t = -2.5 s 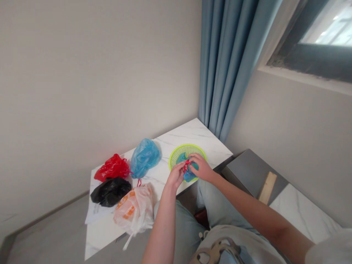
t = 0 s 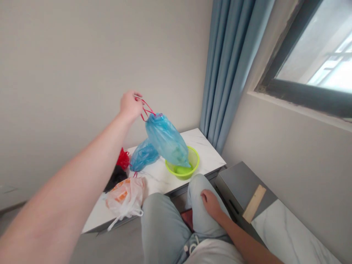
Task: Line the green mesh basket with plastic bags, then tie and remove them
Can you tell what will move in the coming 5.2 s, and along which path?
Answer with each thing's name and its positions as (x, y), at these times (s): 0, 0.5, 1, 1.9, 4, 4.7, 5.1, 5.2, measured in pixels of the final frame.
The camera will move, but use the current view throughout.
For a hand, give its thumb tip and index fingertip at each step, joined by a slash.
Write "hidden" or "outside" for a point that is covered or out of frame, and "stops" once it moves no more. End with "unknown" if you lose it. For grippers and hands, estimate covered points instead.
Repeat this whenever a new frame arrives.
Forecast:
blue plastic bag with red drawstring: (167, 140) (132, 142) (144, 160) (150, 173) stops
green mesh basket: (183, 164) (183, 164) (183, 164) (183, 164) hidden (207, 188) stops
white plastic bag with orange print: (126, 197) (126, 197) (126, 197) (125, 202) (206, 176) (204, 187) (201, 187) (200, 188)
left hand: (139, 101)/(139, 99) (99, 111)/(98, 111) (132, 169)/(129, 162) (133, 203)/(118, 204) unknown
right hand: (204, 195)/(201, 197) (207, 194)/(205, 196) (210, 193)/(207, 194) (209, 192)/(207, 194) (215, 180)/(216, 173) (196, 190)/(200, 184) (196, 178)/(193, 180) (197, 176)/(192, 180)

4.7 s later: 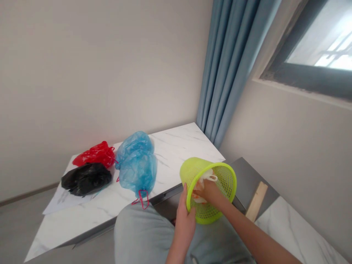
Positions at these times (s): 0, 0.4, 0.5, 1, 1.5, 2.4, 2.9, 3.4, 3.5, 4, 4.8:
green mesh basket: (208, 188) (207, 189) (208, 189) (210, 188) (204, 190) (178, 169) (176, 162) stops
white plastic bag with orange print: (203, 186) (201, 187) (200, 188) (213, 182) (204, 184) (219, 181) (212, 185) (204, 211) (204, 215) (199, 216) (196, 196)
left hand: (193, 210)/(186, 185) (192, 211)/(186, 187) (192, 211)/(186, 187) (191, 207)/(186, 190) (189, 209)/(186, 195) (173, 184)/(170, 181) (171, 174)/(168, 172) (202, 202)/(198, 178) (202, 208)/(202, 181) (173, 202)/(175, 199) (159, 200)/(156, 209)
right hand: (195, 191)/(199, 184) (195, 177)/(191, 179) (196, 175)/(190, 179) (210, 178)/(208, 175) (205, 186)/(205, 184) (228, 186)/(231, 174) (224, 190)/(225, 177) (210, 213)/(206, 195) (209, 214)/(205, 199) (218, 194)/(219, 198) (239, 182)/(234, 192)

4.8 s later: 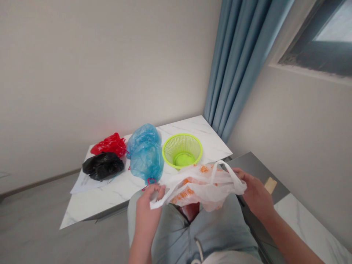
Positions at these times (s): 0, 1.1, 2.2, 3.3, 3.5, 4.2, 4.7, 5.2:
white plastic bag with orange print: (200, 187) (194, 175) (184, 153) (183, 153) (183, 153) (184, 152) (185, 155) (186, 157)
left hand: (165, 188)/(162, 196) (157, 197)/(154, 182) (179, 152)/(177, 152) (166, 138)/(163, 142) unknown
right hand: (246, 176)/(240, 186) (246, 162)/(248, 156) (192, 143)/(190, 145) (191, 132)/(192, 132) unknown

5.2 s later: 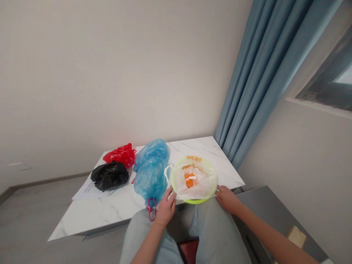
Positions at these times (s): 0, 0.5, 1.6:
left hand: (173, 199)/(178, 194) (177, 201)/(180, 198) (179, 200)/(183, 198)
right hand: (217, 196)/(216, 198) (210, 198)/(208, 196) (211, 179)/(209, 178)

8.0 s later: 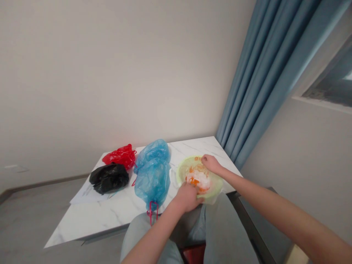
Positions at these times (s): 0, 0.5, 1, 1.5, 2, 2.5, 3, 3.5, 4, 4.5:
left hand: (202, 194)/(198, 189) (181, 174)/(176, 166) (178, 176)/(176, 169) stops
right hand: (203, 162)/(201, 161) (210, 167)/(210, 165) stops

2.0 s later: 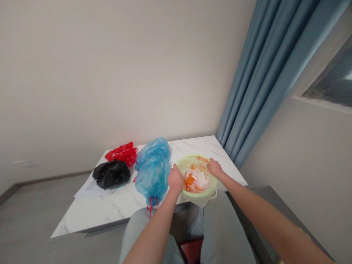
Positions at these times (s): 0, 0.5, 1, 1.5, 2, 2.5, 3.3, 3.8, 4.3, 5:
left hand: (177, 174)/(176, 167) (176, 174)/(175, 167) (177, 173)/(175, 167) (177, 174)/(176, 168) (177, 174)/(176, 168) (177, 174)/(175, 168) (177, 173)/(175, 168) (178, 174)/(176, 168) (172, 178)/(176, 183) (180, 189)/(180, 189)

